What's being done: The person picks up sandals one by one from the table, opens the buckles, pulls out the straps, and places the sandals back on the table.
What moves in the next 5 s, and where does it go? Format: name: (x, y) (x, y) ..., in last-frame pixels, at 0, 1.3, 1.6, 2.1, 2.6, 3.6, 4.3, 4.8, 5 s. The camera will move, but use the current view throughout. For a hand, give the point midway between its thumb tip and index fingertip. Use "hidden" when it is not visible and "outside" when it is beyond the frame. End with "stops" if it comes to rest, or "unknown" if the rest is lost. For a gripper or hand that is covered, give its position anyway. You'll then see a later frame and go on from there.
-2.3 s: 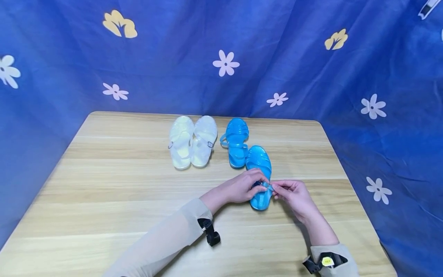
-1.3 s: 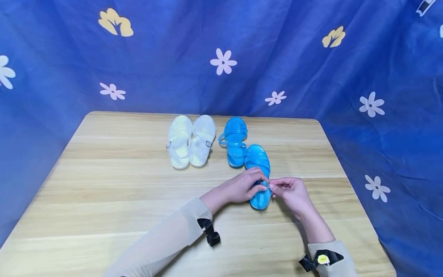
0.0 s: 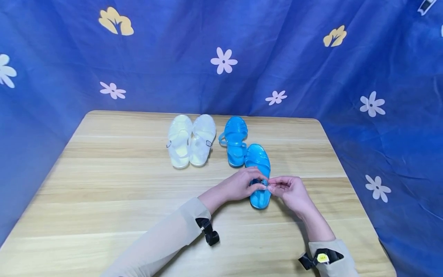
left hand: (256, 185) (254, 185) (253, 187) (253, 187) (253, 188) (252, 189) (250, 184) (251, 180) (250, 176)

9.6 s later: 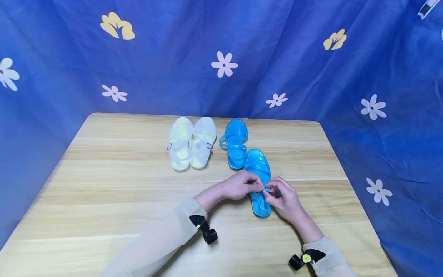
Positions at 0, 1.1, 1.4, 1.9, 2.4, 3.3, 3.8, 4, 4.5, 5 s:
blue jelly sandal: (260, 181) (260, 182) (261, 182) (260, 183) (261, 181) (263, 165) (263, 156) (262, 152) (262, 147) (262, 148)
left hand: (251, 189) (246, 179) (244, 180) (244, 197) (247, 195) (248, 176) (248, 166) (248, 162) (245, 157) (247, 164)
right hand: (254, 191) (255, 192) (260, 194) (258, 201) (260, 199) (261, 180) (261, 169) (260, 164) (259, 158) (259, 158)

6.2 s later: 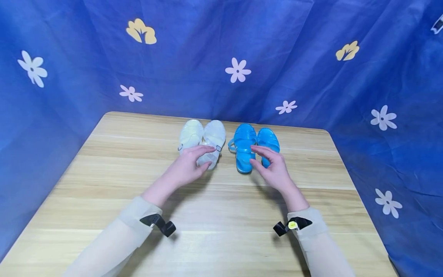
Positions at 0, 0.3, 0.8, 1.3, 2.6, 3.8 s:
white jelly sandal: (213, 144) (213, 144) (213, 145) (212, 145) (211, 157) (213, 176)
left hand: (201, 157) (196, 155) (199, 156) (198, 156) (198, 174) (198, 201)
right hand: (240, 155) (225, 153) (206, 155) (204, 153) (204, 167) (208, 189)

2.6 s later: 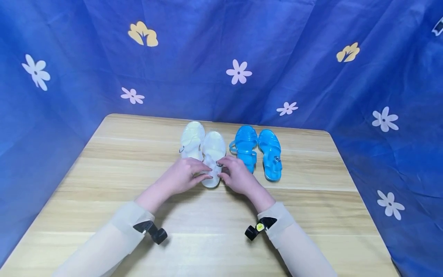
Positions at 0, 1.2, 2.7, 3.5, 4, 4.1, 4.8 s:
white jelly sandal: (213, 158) (214, 178) (214, 182) stops
left hand: (199, 176) (199, 203) (210, 193) (210, 191) stops
right hand: (205, 168) (210, 191) (213, 192) (213, 189) stops

